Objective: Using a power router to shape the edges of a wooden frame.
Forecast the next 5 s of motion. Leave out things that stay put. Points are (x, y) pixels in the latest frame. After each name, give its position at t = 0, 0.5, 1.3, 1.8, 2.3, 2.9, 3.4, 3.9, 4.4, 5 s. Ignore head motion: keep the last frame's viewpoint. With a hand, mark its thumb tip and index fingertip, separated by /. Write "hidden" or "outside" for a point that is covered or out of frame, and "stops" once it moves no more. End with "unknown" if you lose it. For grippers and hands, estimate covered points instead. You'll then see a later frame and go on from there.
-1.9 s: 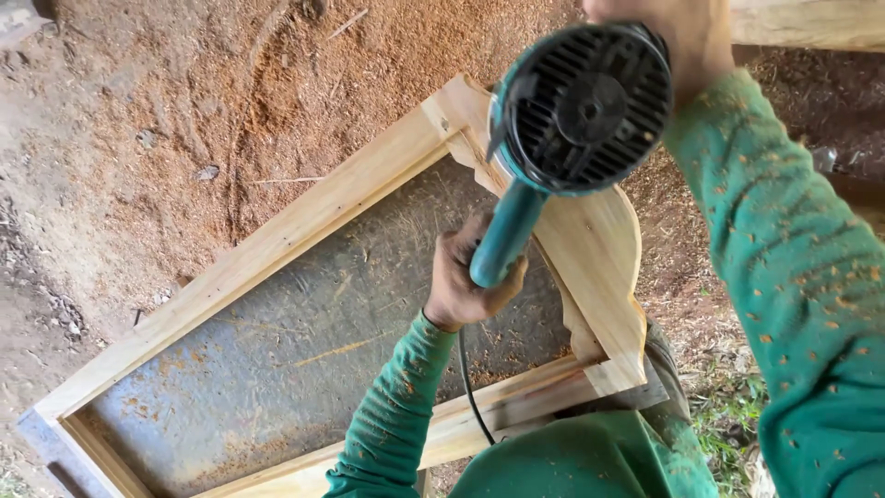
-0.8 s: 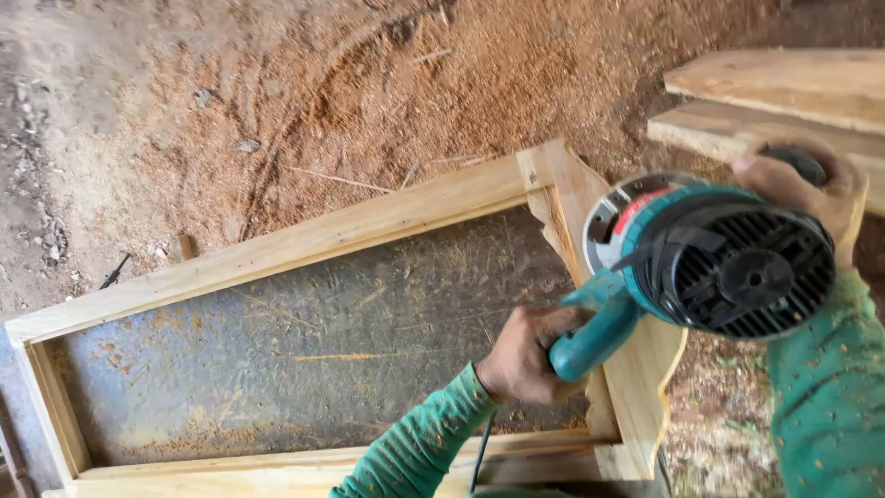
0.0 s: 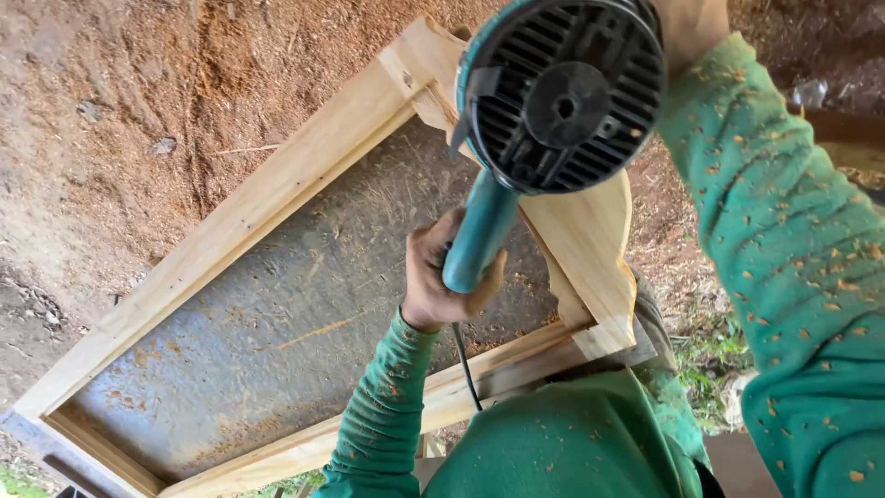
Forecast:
teal and black power router: (550, 111) (535, 102) (629, 141) (595, 122) (582, 102) (554, 77) (510, 60) (471, 59) (440, 62) (376, 45)
left hand: (502, 261)/(494, 247) (489, 259)/(481, 247) (510, 302)/(523, 245) (504, 289)/(505, 261) (503, 279)/(502, 245) (484, 257)/(479, 224) (466, 239)/(459, 215) (449, 235)/(438, 221) (436, 232)/(425, 228) (425, 226)/(409, 216)

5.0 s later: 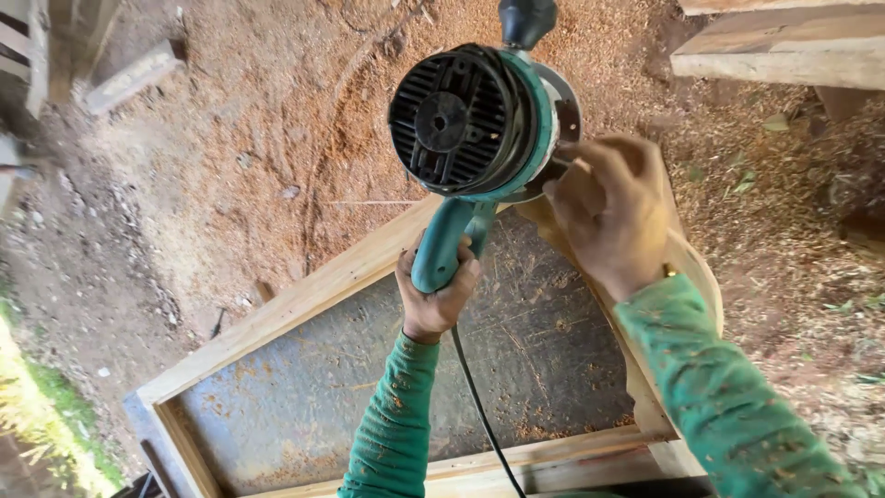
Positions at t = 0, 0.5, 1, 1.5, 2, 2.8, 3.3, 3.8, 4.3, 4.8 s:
teal and black power router: (477, 131) (482, 116) (482, 122) (475, 124) (482, 121) (500, 126) (494, 138) (479, 141) (460, 159) (442, 163)
left hand: (477, 264)/(467, 253) (493, 262)/(484, 248) (496, 272)/(485, 256) (490, 266)/(479, 249) (494, 263)/(483, 246) (473, 250)/(466, 235) (469, 253)/(469, 231) (457, 249)/(455, 231) (442, 263)/(437, 243) (431, 270)/(427, 245)
right hand: (557, 169)/(569, 146) (572, 165)/(572, 134) (570, 169)/(581, 128) (560, 167)/(575, 124) (571, 164)/(583, 126) (572, 268)/(639, 198) (601, 295)/(679, 233) (598, 291)/(673, 224) (606, 295)/(682, 226) (617, 278)/(697, 215)

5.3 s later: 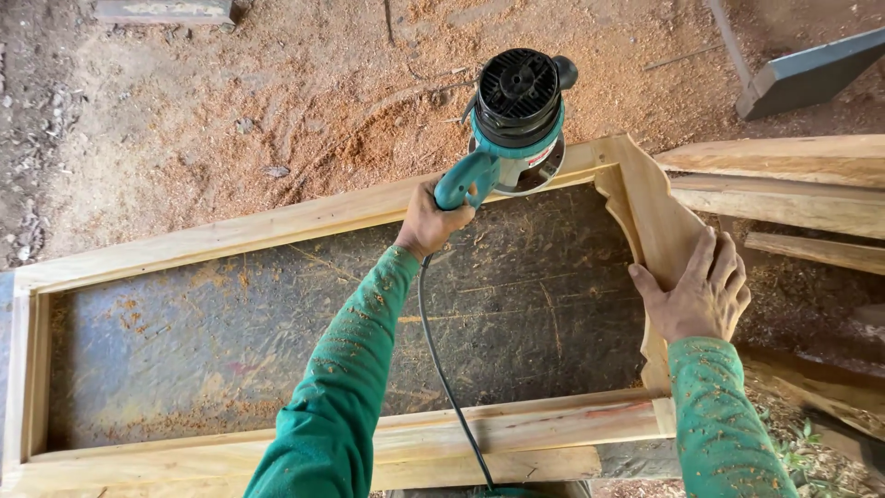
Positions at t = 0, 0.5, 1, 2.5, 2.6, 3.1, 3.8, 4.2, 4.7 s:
teal and black power router: (516, 125) (499, 115) (547, 101) (547, 89) (543, 91) (518, 104) (491, 109) (484, 120) (480, 119)
left hand: (471, 212)/(475, 198) (455, 200)/(461, 184) (494, 188)/(506, 161) (502, 179)/(508, 163) (498, 179)/(505, 163) (474, 189)/(480, 174) (453, 194)/(456, 181) (450, 203)/(449, 192) (445, 202)/(448, 190)
right hand: (632, 273)/(710, 233) (605, 302)/(689, 266) (603, 304)/(669, 263) (615, 287)/(678, 242) (616, 288)/(679, 242) (621, 288)/(682, 244) (647, 284)/(699, 236) (644, 289)/(696, 237) (656, 285)/(707, 235)

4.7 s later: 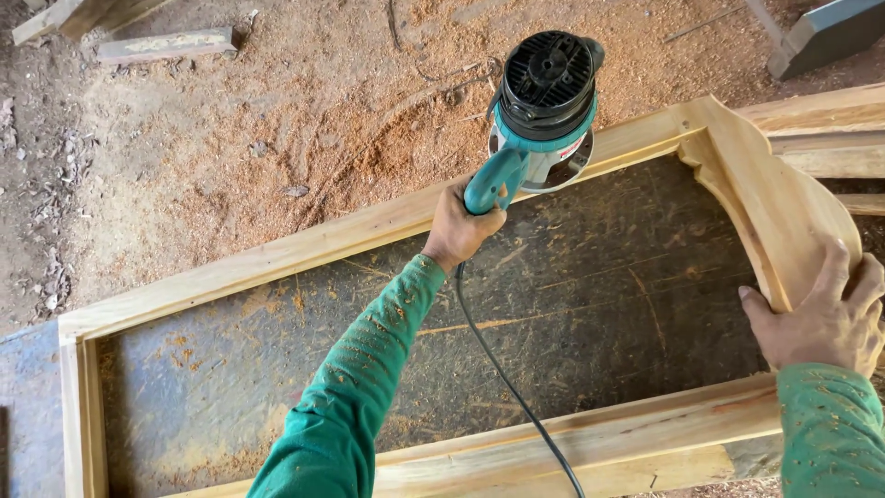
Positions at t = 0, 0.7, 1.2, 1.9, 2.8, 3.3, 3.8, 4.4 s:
teal and black power router: (543, 113) (533, 115) (530, 118) (526, 128) (493, 178) (480, 192) (466, 209) (450, 222)
left hand: (501, 214)/(503, 199) (494, 215)/(495, 201) (489, 218)/(492, 205) (486, 227)/(488, 215) (443, 256)/(455, 232) (425, 272)/(441, 245) (406, 271)/(419, 228) (398, 276)/(406, 230)
right hand: (753, 300)/(823, 240) (774, 292)/(843, 230) (801, 287)/(878, 259) unknown

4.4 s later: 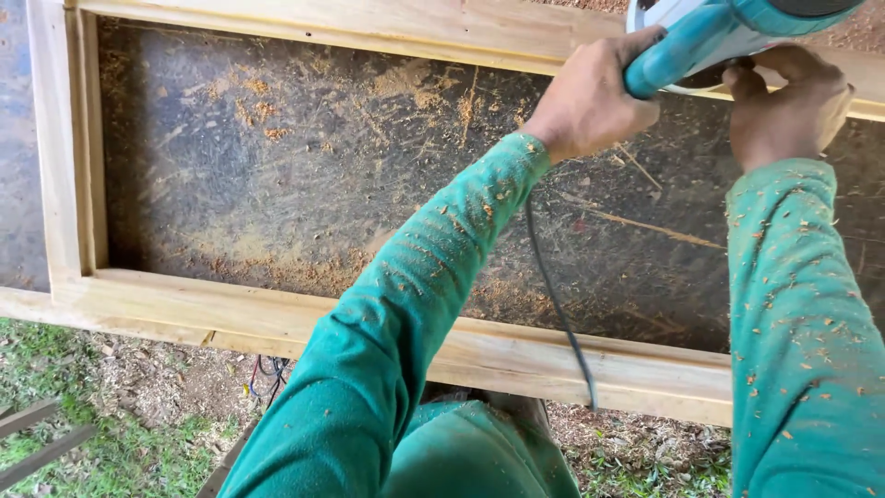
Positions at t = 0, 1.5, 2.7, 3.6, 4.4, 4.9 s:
teal and black power router: (733, 28) outside outside outside outside outside
left hand: (637, 113)/(655, 28) (557, 111)/(549, 100) (522, 127)/(514, 118) (470, 109)/(462, 99) (456, 109)/(450, 87) (452, 116)/(461, 63)
right hand: (744, 70)/(749, 58) (629, 54)/(642, 30) (603, 73)/(612, 52) (554, 49)/(563, 26) (546, 58)/(551, 37) (570, 39)/(579, 22)

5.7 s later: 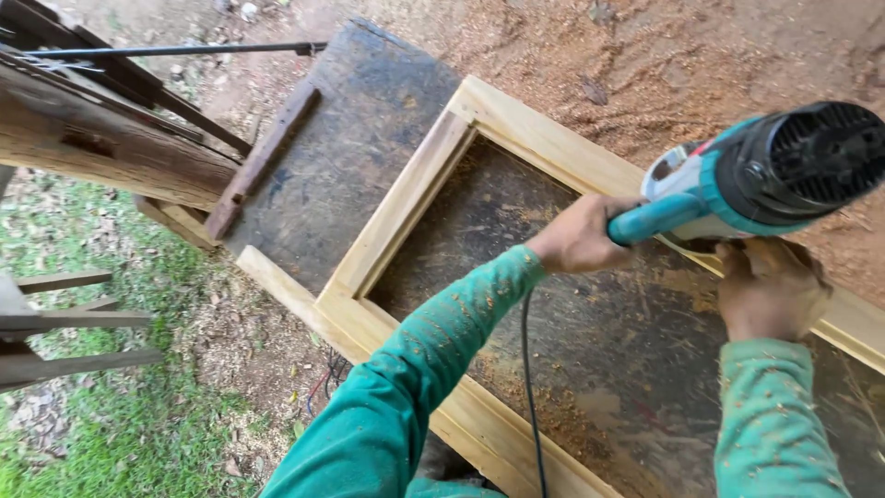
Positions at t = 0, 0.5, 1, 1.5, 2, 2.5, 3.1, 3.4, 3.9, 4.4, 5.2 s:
teal and black power router: (754, 180) (744, 175) (725, 170) (703, 154) (685, 145) (668, 138) (631, 125) (617, 116) (595, 104) (579, 93) (559, 90)
left hand: (627, 260)/(663, 226) (614, 249)/(626, 239) (601, 244)/(618, 231) (583, 238)/(596, 222) (566, 229)/(584, 214) (555, 224)/(568, 211) (530, 220)/(558, 187) (522, 213)/(548, 179) (504, 203)/(511, 185) (495, 194)/(505, 172) (499, 188)/(495, 178)
right hand: (730, 252)/(743, 247) (714, 246)/(725, 242) (703, 239)/(713, 233) (686, 229)/(694, 217) (673, 219)/(680, 207) (663, 212)/(666, 197) (638, 197)/(642, 179) (626, 189)/(627, 172) (611, 178)/(616, 160) (601, 167)/(606, 151) (584, 155)/(599, 138)

